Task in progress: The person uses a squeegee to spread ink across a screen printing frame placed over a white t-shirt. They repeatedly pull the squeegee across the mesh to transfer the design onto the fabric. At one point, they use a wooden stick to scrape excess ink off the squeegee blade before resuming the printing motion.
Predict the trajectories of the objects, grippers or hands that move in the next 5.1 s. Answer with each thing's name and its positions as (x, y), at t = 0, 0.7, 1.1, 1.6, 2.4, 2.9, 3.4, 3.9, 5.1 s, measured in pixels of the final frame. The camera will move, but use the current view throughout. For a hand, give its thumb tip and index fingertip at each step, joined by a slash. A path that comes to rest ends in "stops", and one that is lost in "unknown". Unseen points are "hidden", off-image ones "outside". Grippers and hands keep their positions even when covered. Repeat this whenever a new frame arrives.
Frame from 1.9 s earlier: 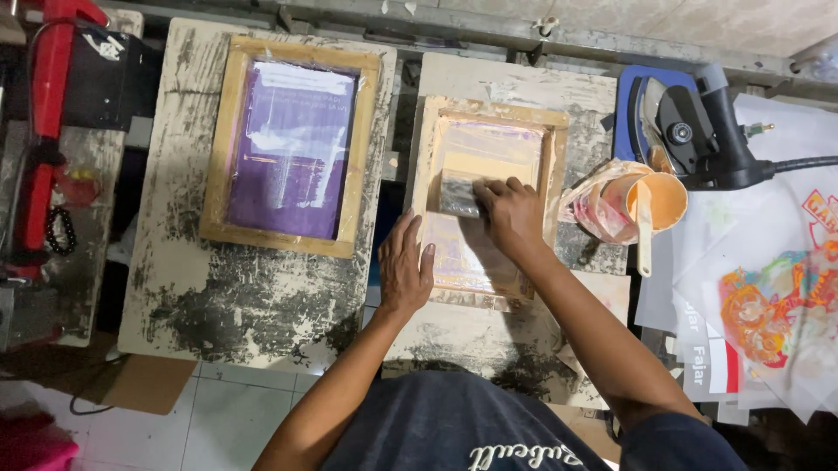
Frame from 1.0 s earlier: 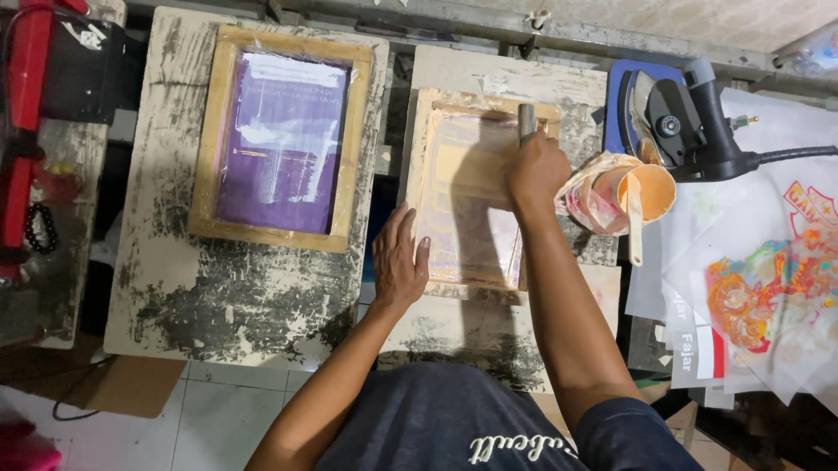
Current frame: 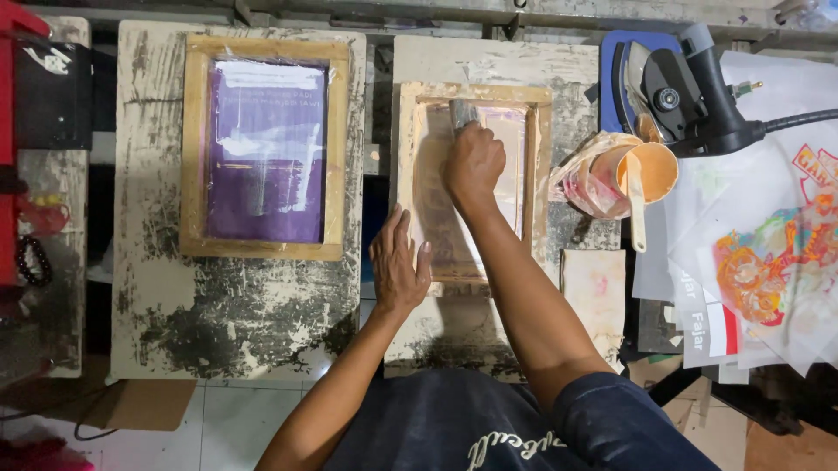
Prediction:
gray metal-handled squeegee: (467, 141) (474, 196) (465, 149) (474, 145) (471, 151) (468, 130) (473, 176) (487, 153) (463, 194)
right hand: (467, 143)/(468, 140) (483, 213)/(477, 202) (479, 154)/(470, 144) (486, 147)/(475, 139) (478, 155)/(469, 149) (480, 142)/(476, 128) (490, 184)/(481, 176) (497, 163)/(485, 152) (472, 200)/(469, 199)

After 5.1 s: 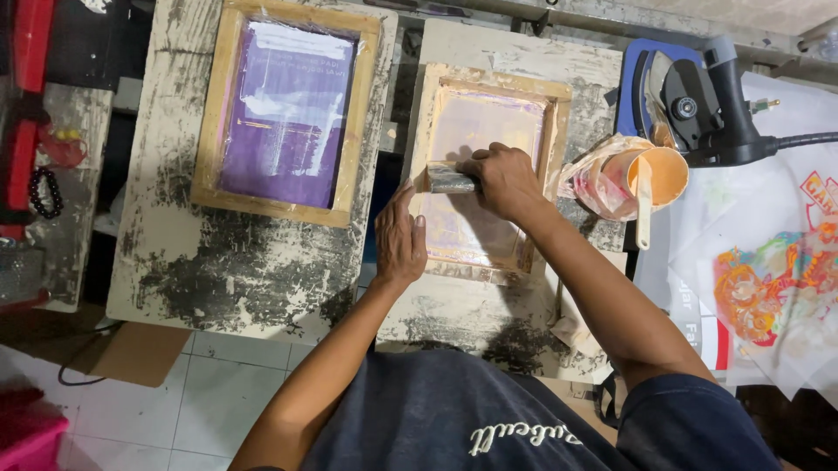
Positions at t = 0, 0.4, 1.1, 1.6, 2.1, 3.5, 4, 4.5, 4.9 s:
gray metal-handled squeegee: (471, 178) (468, 195) (489, 216) (507, 146) (524, 153) (457, 176) (460, 186) (450, 177) (450, 177)
flat wooden ink stick: (644, 203) (644, 203) (644, 203) (644, 203) (644, 203) (612, 216) (565, 167) (552, 156) (551, 154)
left hand: (418, 215)/(416, 187) (413, 215)/(415, 188) (415, 216)/(417, 189) (419, 214)/(418, 188) (501, 270)/(502, 266) (441, 148)/(415, 134) (444, 159)/(443, 154) (433, 149)/(430, 146) (436, 150)/(434, 145)
right hand: (479, 185)/(476, 183) (478, 202)/(472, 201) (491, 209)/(498, 215) (517, 168)/(515, 146) (537, 145)/(541, 162) (642, 264)/(633, 240) (597, 198)/(590, 187) (584, 184)/(579, 174) (583, 184)/(579, 176)

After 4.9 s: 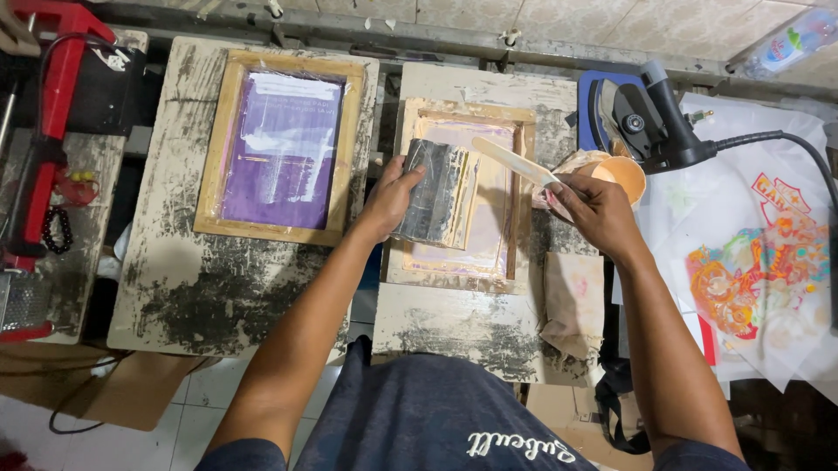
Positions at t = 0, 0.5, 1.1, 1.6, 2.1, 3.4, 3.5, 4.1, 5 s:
gray metal-handled squeegee: (435, 194) (435, 196) (436, 192) (439, 182) (419, 161) (412, 176) (412, 177) (393, 172) (432, 180)
flat wooden ink stick: (521, 165) (517, 176) (510, 210) (515, 237) (507, 217) (502, 228) (502, 227) (454, 198) (533, 217)
left hand: (420, 169)/(418, 167) (423, 169)/(404, 160) (413, 167)/(413, 163) (427, 155)/(412, 148) (401, 138)/(389, 133) (387, 157)/(374, 150) (391, 155)/(370, 150) (369, 156)/(363, 154) (423, 180)/(419, 161)
right hand: (552, 188)/(548, 182) (550, 198)/(546, 190) (547, 233)/(538, 225) (552, 257)/(539, 246) (536, 239)/(529, 228) (529, 266)/(516, 252) (529, 262)/(515, 252) (474, 241)/(467, 210) (568, 255)/(549, 242)

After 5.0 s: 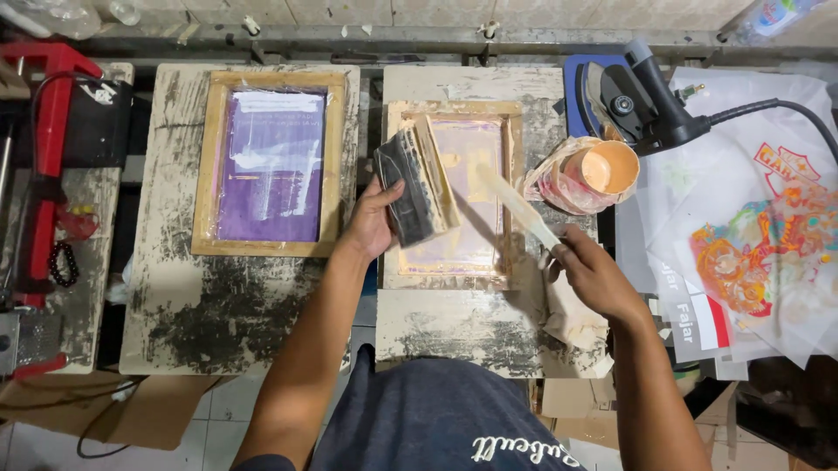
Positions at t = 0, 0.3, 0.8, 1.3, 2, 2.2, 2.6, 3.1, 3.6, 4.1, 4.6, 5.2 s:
gray metal-handled squeegee: (416, 183) (415, 184) (411, 198) (412, 198) (415, 200) (418, 202) (415, 205) (422, 212) (406, 211) (385, 191) stops
flat wooden ink stick: (521, 211) (530, 204) (506, 206) (499, 206) (500, 207) (500, 211) (492, 220) (531, 233) (597, 203) (479, 200) (471, 182) (498, 214)
left hand: (407, 184)/(402, 165) (435, 205)/(403, 178) (426, 202)/(392, 198) (431, 203)/(396, 198) (434, 204)/(400, 201) (438, 205)/(403, 202) (432, 208)/(403, 205) (427, 214)/(405, 219) (420, 216)/(392, 215) (398, 209)/(372, 191) (398, 210)/(369, 189) (394, 208)/(361, 182)
right hand: (561, 246)/(541, 235) (555, 251)/(548, 229) (524, 245)/(520, 223) (515, 245)/(513, 222) (516, 248)/(513, 227) (513, 249)/(511, 228) (511, 264)/(503, 244) (557, 291)/(545, 261) (610, 256)/(611, 222) (496, 252)/(494, 215) (478, 237)/(476, 199) (515, 259)/(511, 236)

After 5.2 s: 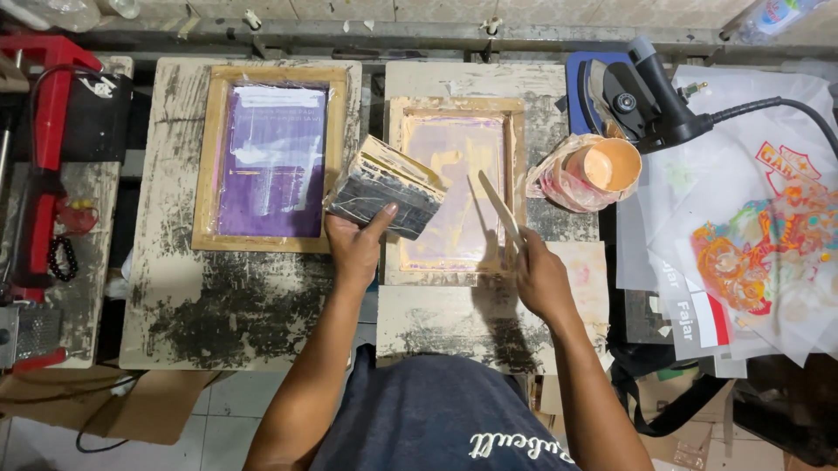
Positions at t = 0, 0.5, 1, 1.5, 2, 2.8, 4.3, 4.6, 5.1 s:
gray metal-handled squeegee: (385, 188) (365, 173) (365, 173) (395, 192) (433, 217) (493, 164) (502, 156) (467, 154) (489, 156)
flat wooden ink stick: (501, 213) (452, 212) (453, 218) (623, 203) (603, 187) stops
left hand: (398, 206)/(365, 181) (373, 189)/(334, 170) (372, 189)/(333, 169) (407, 196)/(370, 177) (443, 197)/(410, 197) (412, 194)/(391, 176) stops
right hand: (518, 259)/(515, 235) (479, 239)/(479, 236) (485, 249)/(483, 252) (619, 239)/(620, 235) (479, 258)/(503, 211) (491, 176)/(497, 175) (484, 186)/(505, 175) (459, 171)/(465, 170) (489, 174)/(494, 175)

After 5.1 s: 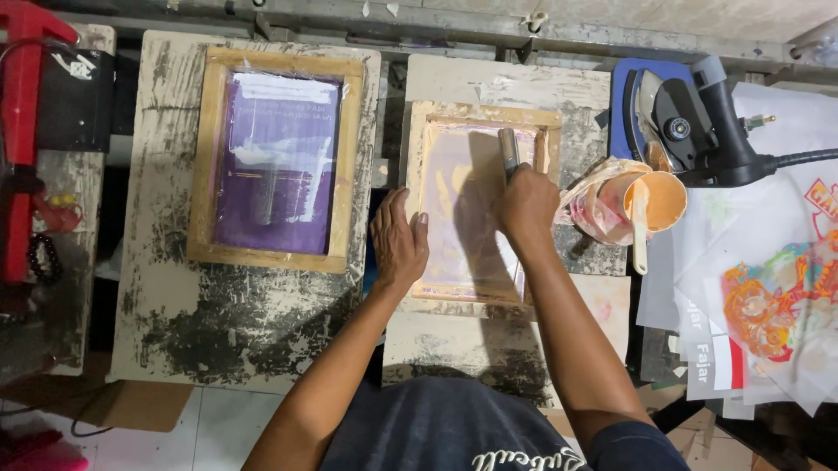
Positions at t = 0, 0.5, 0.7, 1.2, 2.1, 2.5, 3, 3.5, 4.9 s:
gray metal-handled squeegee: (513, 170) (515, 170) (478, 175) (484, 181) (500, 172) (454, 169) (471, 215) (472, 190) (477, 186)
right hand: (512, 191)/(516, 191) (513, 190)/(517, 191) (477, 192)/(479, 191) (488, 185)/(486, 189) (499, 186)/(500, 189) (466, 186)/(470, 178) (484, 221)/(470, 211) (476, 198)/(467, 183) (490, 192)/(480, 185)

